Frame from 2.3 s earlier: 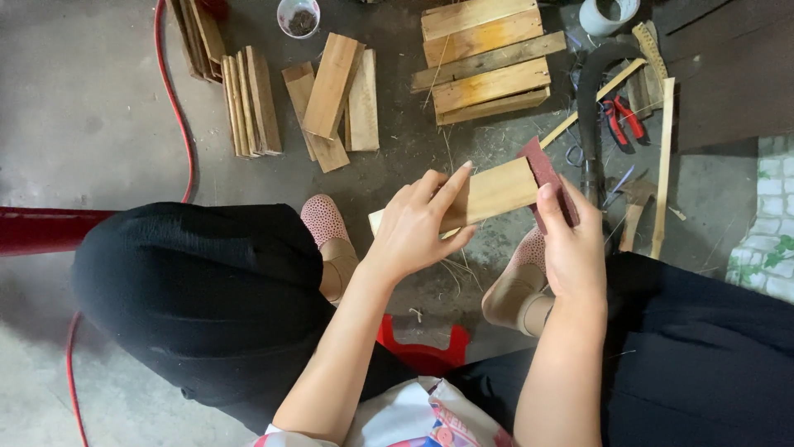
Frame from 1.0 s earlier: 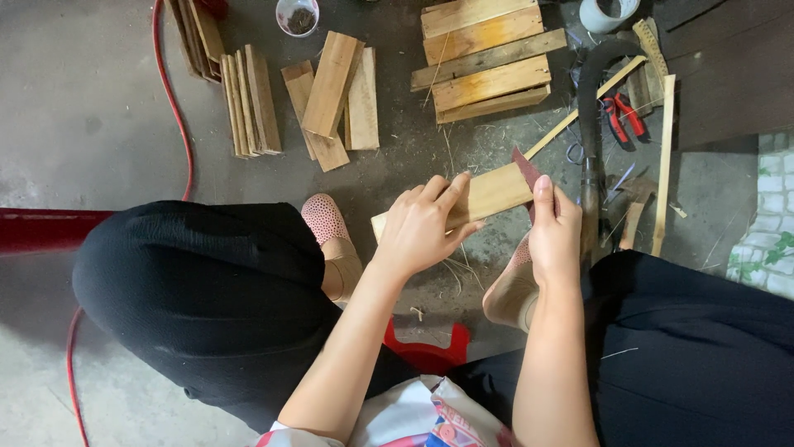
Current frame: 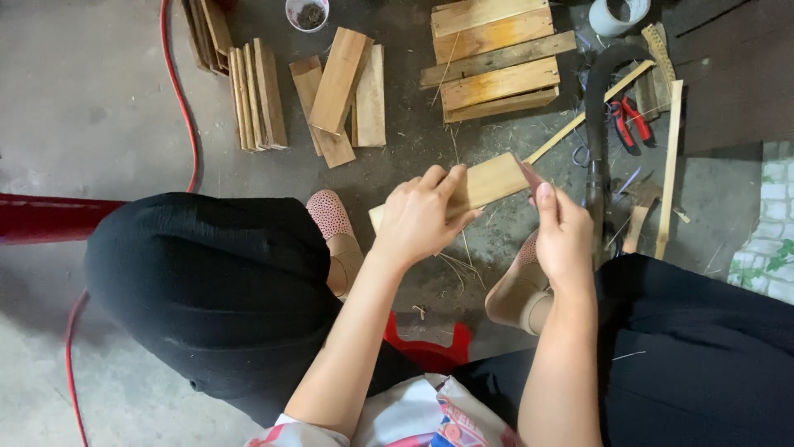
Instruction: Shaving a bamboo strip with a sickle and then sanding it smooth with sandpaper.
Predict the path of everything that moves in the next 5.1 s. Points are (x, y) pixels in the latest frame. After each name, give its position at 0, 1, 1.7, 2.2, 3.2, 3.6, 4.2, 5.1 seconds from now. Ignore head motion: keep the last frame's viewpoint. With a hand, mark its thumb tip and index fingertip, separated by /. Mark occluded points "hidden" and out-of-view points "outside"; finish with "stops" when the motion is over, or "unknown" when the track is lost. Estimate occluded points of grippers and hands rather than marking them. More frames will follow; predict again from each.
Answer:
light wooden plank with a dark knot: (449, 197) (458, 201) (457, 201) (451, 195) (436, 166) (455, 179) (463, 186) (465, 196)
dark red sandpaper: (533, 181) (539, 178) (542, 177) (538, 176) (549, 180) (562, 182) (559, 179) (550, 171)
left hand: (474, 218)/(462, 169) (481, 228)/(470, 176) (480, 228)/(471, 174) (473, 222)/(464, 167) (468, 181)/(437, 132) (482, 200)/(462, 143) (490, 206)/(470, 155) (487, 219)/(473, 164)
right hand: (545, 187)/(532, 188) (554, 185)/(540, 180) (552, 184)/(541, 173) (550, 185)/(537, 177) (557, 185)/(540, 176) (585, 192)/(572, 179) (576, 176)/(556, 152) (566, 181)/(556, 168)

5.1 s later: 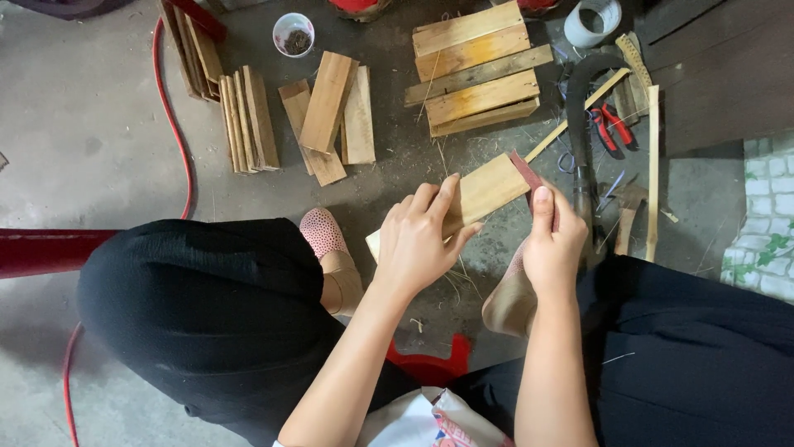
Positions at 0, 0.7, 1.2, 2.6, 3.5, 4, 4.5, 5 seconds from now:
light wooden plank with a dark knot: (449, 209) (457, 217) (446, 210) (444, 213) (452, 220) (430, 191) (456, 199) (493, 202)
dark red sandpaper: (530, 180) (531, 177) (554, 184) (525, 183) (528, 180) (531, 191) (536, 190) (538, 180)
left hand: (473, 230)/(456, 178) (483, 235)/(461, 188) (474, 225)/(448, 182) (462, 228)/(451, 187) (475, 244)/(464, 194) (460, 201)/(423, 159) (441, 176)/(482, 183) (463, 191)/(491, 238)
right hand: (545, 190)/(536, 177) (547, 191)/(539, 177) (574, 196)/(563, 189) (537, 181)/(518, 165) (541, 178)/(519, 166) (550, 181)/(529, 165) (561, 185)/(541, 176) (567, 185)/(547, 173)

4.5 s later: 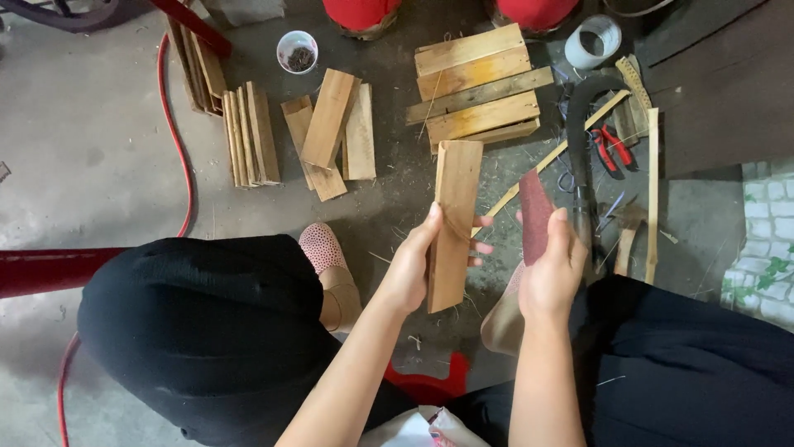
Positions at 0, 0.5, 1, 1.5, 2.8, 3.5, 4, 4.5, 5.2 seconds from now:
light wooden plank with a dark knot: (454, 225) (491, 229) (464, 242) (463, 243) (469, 248) stops
dark red sandpaper: (535, 216) (536, 205) (533, 197) (534, 208) (530, 214) (537, 215) (533, 219) (535, 219) (543, 223)
left hand: (439, 203)/(480, 208) (461, 217)/(489, 263) (493, 262)/(461, 222) (490, 259)/(462, 220) (496, 265)/(468, 228) (498, 269)/(470, 234) (491, 260)/(464, 230) (495, 259)/(463, 229) (497, 258)/(467, 232)
right hand: (559, 212)/(539, 202) (566, 212)/(546, 198) (579, 192)/(532, 185) (562, 208)/(534, 195) (552, 213)/(532, 207) (560, 213)/(540, 196) (557, 214)/(534, 196) (557, 207)/(534, 192) (568, 206)/(542, 187)

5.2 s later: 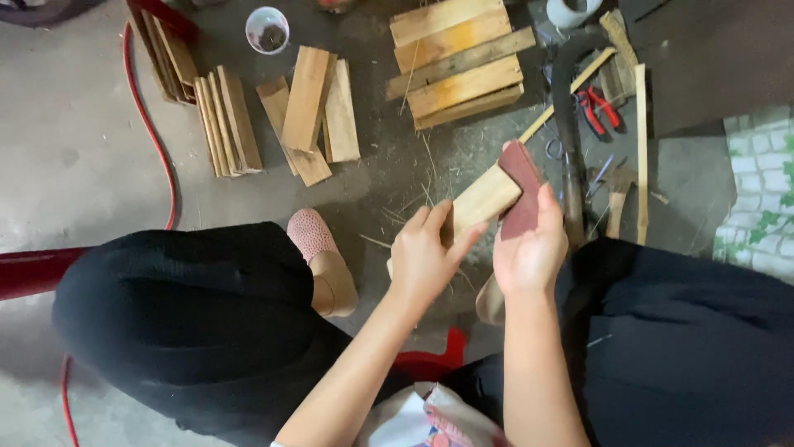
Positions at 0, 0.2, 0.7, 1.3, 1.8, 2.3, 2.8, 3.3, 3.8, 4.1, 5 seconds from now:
light wooden plank with a dark knot: (458, 221) (457, 216) (453, 224) (460, 213) (383, 178) (341, 130) (348, 130) stops
dark red sandpaper: (522, 190) (523, 189) (555, 188) (527, 171) (478, 196) (445, 205) (419, 197) (420, 194) (484, 202) (482, 221) (511, 201)
light wooden plank: (305, 98) (305, 98) (305, 98) (305, 98) (305, 98) (305, 98) (304, 83) (304, 94) (438, 234) (407, 251) (466, 252)
left hand: (481, 230)/(450, 205) (475, 224)/(452, 207) (428, 203)/(489, 214) (451, 195)/(472, 227) (396, 158)/(389, 179) (351, 117)/(327, 119) (319, 102)/(282, 95) (333, 117)/(305, 128) (468, 225)/(449, 219) (451, 217)/(436, 206) (469, 243)/(487, 232)
right hand: (547, 170)/(520, 153) (547, 174)/(534, 145) (581, 180)/(571, 155) (534, 188)/(528, 140) (499, 190)/(487, 167) (455, 199)/(444, 182) (425, 194)/(418, 186) (429, 189)/(416, 179) (506, 190)/(492, 170) (513, 192)/(491, 170) (534, 179)/(521, 177)

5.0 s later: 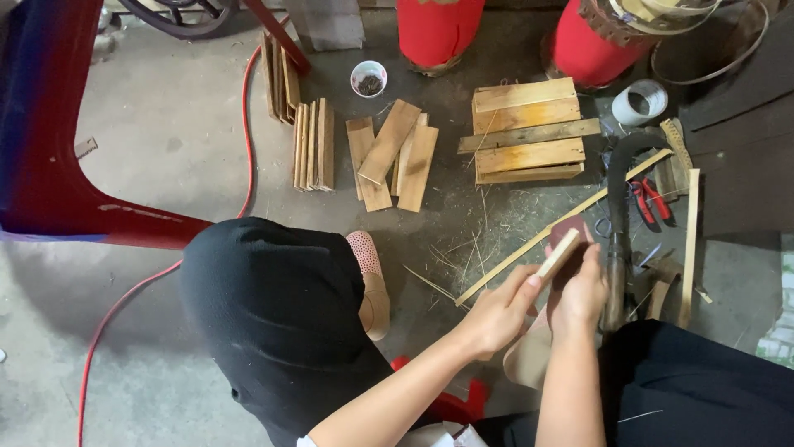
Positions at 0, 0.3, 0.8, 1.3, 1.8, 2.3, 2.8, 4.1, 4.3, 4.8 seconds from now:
dark red sandpaper: (568, 255) (570, 256) (585, 250) (588, 244) (591, 244) (594, 246) (588, 249) (595, 249) (592, 247) (596, 252)
light wooden plank: (542, 278) (539, 277) (526, 269) (520, 267) (538, 263) (548, 268) (544, 266) (535, 275) stops
left hand: (532, 279)/(546, 275) (530, 279)/(541, 276) (524, 266)/(534, 251) (519, 260)/(525, 240) (521, 262)/(539, 254) (542, 285)/(541, 253) (543, 287)/(536, 248) (544, 301)/(540, 261) (547, 302)/(547, 260) (543, 299)/(541, 255)
right hand: (595, 238)/(580, 235) (589, 242)/(575, 236) (617, 244)/(606, 225) (617, 239)/(610, 217) (636, 238)/(612, 207) (628, 233)/(600, 210) (618, 237)/(591, 229) (615, 245)/(604, 217) (614, 246)/(603, 218) (619, 238)/(597, 219)

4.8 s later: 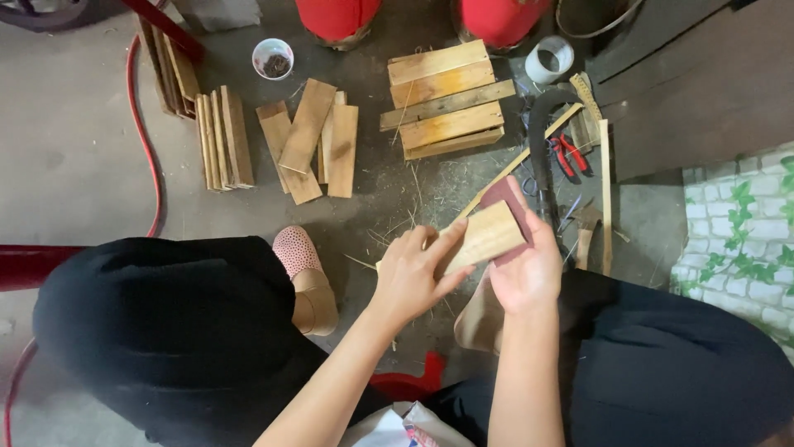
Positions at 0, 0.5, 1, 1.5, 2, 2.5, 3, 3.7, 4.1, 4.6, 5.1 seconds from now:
dark red sandpaper: (509, 216) (511, 224) (512, 223) (504, 205) (513, 221) (499, 219) (508, 217) (492, 220) (495, 212) (499, 217) (502, 218)
light wooden plank: (454, 248) (451, 244) (450, 244) (462, 252) (417, 224) (441, 255) (444, 232) (442, 242) (447, 250) (440, 247) (436, 245)
left hand: (468, 269)/(462, 226) (464, 262)/(458, 221) (462, 263)/(456, 222) (481, 272)/(473, 227) (382, 197)/(447, 216) (452, 251)/(435, 229) (442, 266)/(438, 196) (445, 249)/(471, 220) (453, 257)/(482, 230) (446, 258)/(473, 224) (442, 251)/(474, 221)
right hand: (526, 200)/(507, 183) (528, 200)/(508, 185) (529, 199)/(509, 183) (537, 201)/(521, 179) (536, 202)/(525, 182) (519, 200)/(506, 179) (533, 192)/(516, 175) (525, 205)/(499, 186) (534, 206)/(510, 184) stops

